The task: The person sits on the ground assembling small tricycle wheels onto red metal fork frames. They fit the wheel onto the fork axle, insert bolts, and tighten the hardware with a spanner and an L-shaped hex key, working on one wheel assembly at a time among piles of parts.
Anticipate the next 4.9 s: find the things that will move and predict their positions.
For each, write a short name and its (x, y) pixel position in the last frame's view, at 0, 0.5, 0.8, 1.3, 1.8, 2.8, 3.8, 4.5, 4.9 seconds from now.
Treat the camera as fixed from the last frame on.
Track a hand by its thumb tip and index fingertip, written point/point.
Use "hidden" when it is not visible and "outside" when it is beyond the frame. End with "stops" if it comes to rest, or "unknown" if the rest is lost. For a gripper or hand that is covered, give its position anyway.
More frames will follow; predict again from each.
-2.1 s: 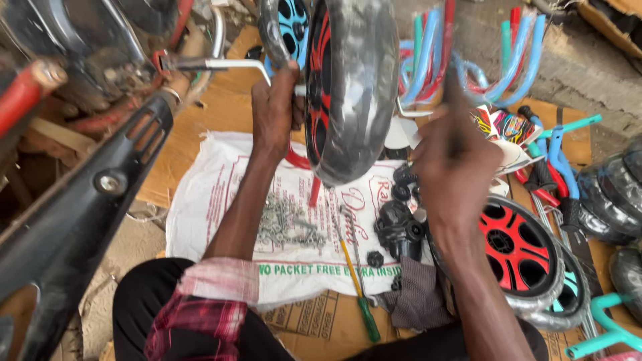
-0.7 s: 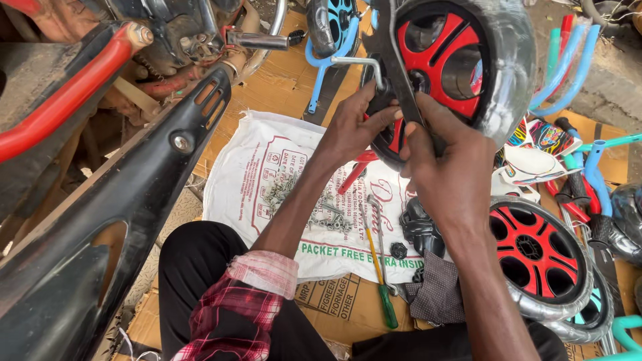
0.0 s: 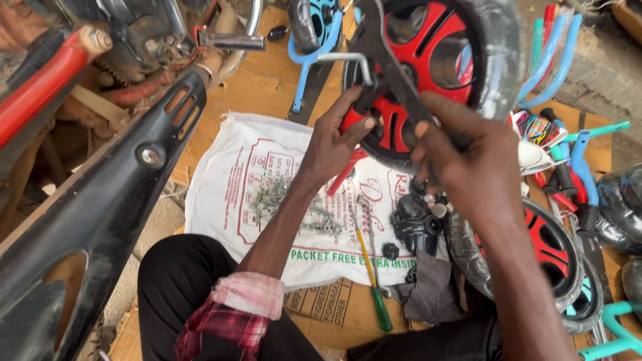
red-spoked wheel on red fork with crank axle: (429, 70) (444, 82) (427, 85) (418, 75) (417, 74) (420, 77) (406, 67) (415, 82) (411, 82)
large dark open-ended spanner: (399, 82) (414, 85) (524, 45) (504, 60) (403, 80) (378, 104) hidden hidden (382, 123)
left hand: (374, 121)/(366, 87) (383, 126)/(380, 93) (375, 124)/(371, 94) (371, 131)/(363, 110) (369, 126)/(363, 109) (375, 125)/(370, 102) (367, 119)/(361, 97) (371, 121)/(367, 99) (370, 123)/(365, 107)
right hand: (422, 127)/(423, 96) (429, 130)/(432, 98) (510, 79)/(527, 30) (496, 88)/(488, 73) (424, 125)/(424, 93) (401, 148)/(400, 117) (520, 108)/(565, 35) (551, 150)/(547, 123) (400, 173)/(404, 143)

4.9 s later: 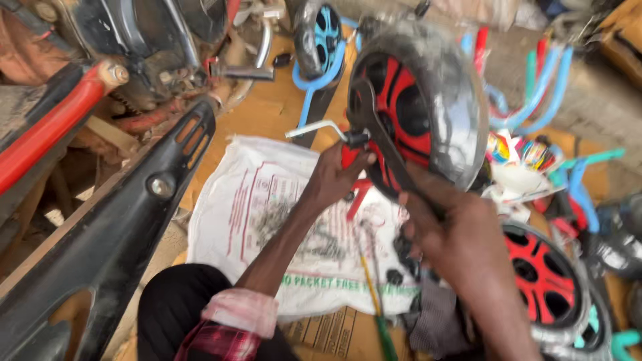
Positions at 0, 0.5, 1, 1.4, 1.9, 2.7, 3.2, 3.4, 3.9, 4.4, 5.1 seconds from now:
red-spoked wheel on red fork with crank axle: (415, 112) (435, 112) (395, 110) (390, 119) (433, 135) (429, 133) (431, 136) (431, 136) (426, 136) (439, 126) (424, 117)
large dark open-ended spanner: (389, 152) (459, 152) outside (557, 130) (544, 149) (527, 173) (512, 181) (507, 183) (519, 177) (497, 231) (430, 289)
left hand: (376, 151)/(371, 135) (394, 156)/(389, 135) (363, 152)/(359, 155) (343, 116)/(342, 151) (380, 123)/(369, 155) (379, 118)/(369, 150) (380, 118)/(368, 150) (382, 112)/(376, 142) (375, 114)/(368, 148) (405, 147)/(389, 134) (404, 165)/(394, 163)
right hand: (409, 203)/(411, 172) (438, 158)/(451, 110) (599, 214)/outside (523, 184)/(548, 147) outside (514, 193)/(519, 165) (590, 179)/(621, 143) (493, 215)/(497, 193) (490, 191)/(496, 161) (473, 260)/(491, 241) (483, 232)/(502, 226)

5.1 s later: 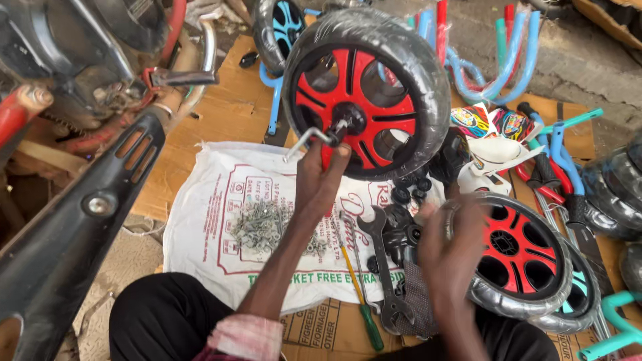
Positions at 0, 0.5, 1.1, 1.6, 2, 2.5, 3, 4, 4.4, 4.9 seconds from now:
red-spoked wheel on red fork with crank axle: (363, 98) (354, 96) (325, 103) (315, 98) (285, 142) (299, 141) (286, 137) (292, 139) (310, 150) (293, 137)
large dark open-ended spanner: (384, 269) (365, 226) (377, 261) stops
yellow screwdriver with green handle: (355, 283) (355, 283) (355, 283) (355, 283) (355, 283) (351, 284) (325, 246) (375, 223) (390, 238) (377, 209)
left hand: (347, 149)/(344, 148) (322, 126)/(323, 136) (344, 137)/(332, 126) (333, 114)/(312, 105) (304, 179)/(288, 175) (318, 182)/(302, 170) (300, 164)/(296, 154) (309, 172)/(298, 162) (318, 198)/(318, 176) (305, 171)/(301, 147)
right hand: (430, 206)/(449, 198) (360, 247)/(369, 230) (377, 294)/(385, 270) (375, 289)/(383, 267) (376, 286)/(379, 276) (358, 324)/(363, 304) (332, 278)/(334, 273) (349, 243)/(349, 236) (361, 254)/(361, 253) (345, 228)/(345, 225)

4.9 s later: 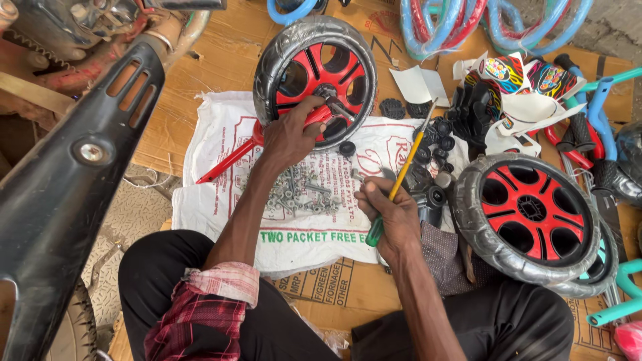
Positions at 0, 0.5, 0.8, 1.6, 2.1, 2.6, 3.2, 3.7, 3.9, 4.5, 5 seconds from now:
yellow screwdriver with green handle: (405, 167) (429, 111) (403, 101) (383, 135) (376, 115) (376, 106) (369, 106) (367, 104) (372, 117) (378, 185) (369, 180)
small silver screw: hidden hidden hidden (333, 143) (331, 119) stops
left hand: (329, 122)/(324, 96) (326, 123)/(320, 105) (326, 123)/(320, 104) (331, 131)/(327, 114) (327, 119)/(322, 95) (324, 119)/(325, 100) (318, 117)/(326, 110) (327, 112)/(327, 106) (326, 116)/(325, 113) (324, 120)/(321, 119) (325, 119)/(319, 120)
right hand: (370, 186)/(369, 183) (385, 140)/(388, 126) (378, 132)/(386, 109) (341, 147)/(344, 143) (331, 124)/(344, 123) (329, 124)/(343, 121) (329, 120)/(334, 118) (331, 120)/(334, 119) (341, 126)/(344, 128) (394, 231)/(400, 205) (381, 221)/(387, 196)

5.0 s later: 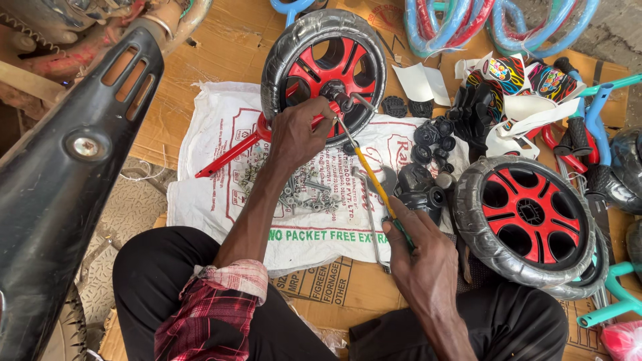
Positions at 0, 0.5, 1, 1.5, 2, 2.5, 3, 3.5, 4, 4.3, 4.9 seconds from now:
yellow screwdriver with green handle: (375, 183) (371, 183) (376, 179) (374, 181) (377, 173) stops
left hand: (331, 117)/(325, 118) (330, 116)/(326, 118) (329, 115)/(323, 117) (337, 123)/(325, 101) (351, 124)/(318, 120) (348, 119)/(317, 120) (349, 117)/(317, 122) (349, 119)/(317, 119) (348, 117)/(317, 119) stops
right hand: (388, 225)/(394, 199) (383, 229)/(390, 200) (391, 222)/(398, 199) (386, 228)/(388, 207) (401, 218)/(404, 194) (405, 211)/(402, 198) (397, 210)/(402, 196) (396, 212)/(402, 191) (413, 192)/(396, 201) (399, 210)/(404, 190) (413, 191)/(397, 200)

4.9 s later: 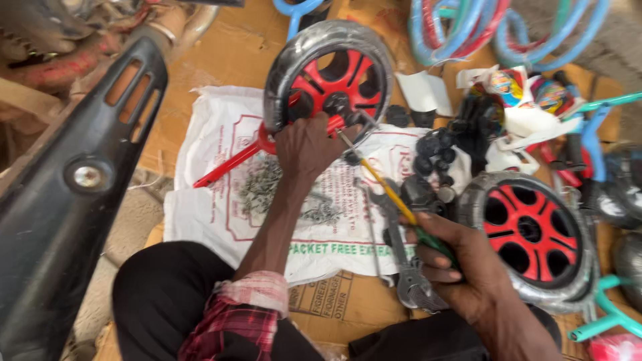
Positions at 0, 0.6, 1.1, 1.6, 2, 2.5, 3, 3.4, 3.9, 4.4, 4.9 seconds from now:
right hand: (424, 216)/(406, 223) (412, 228)/(406, 217) (414, 233)/(422, 221) (425, 222)/(412, 222) (415, 237)/(418, 218) (422, 223)/(415, 213) (419, 223)/(405, 226) (420, 226)/(425, 212) (421, 219)/(406, 227) (414, 227)/(419, 214) (428, 219)/(427, 220)

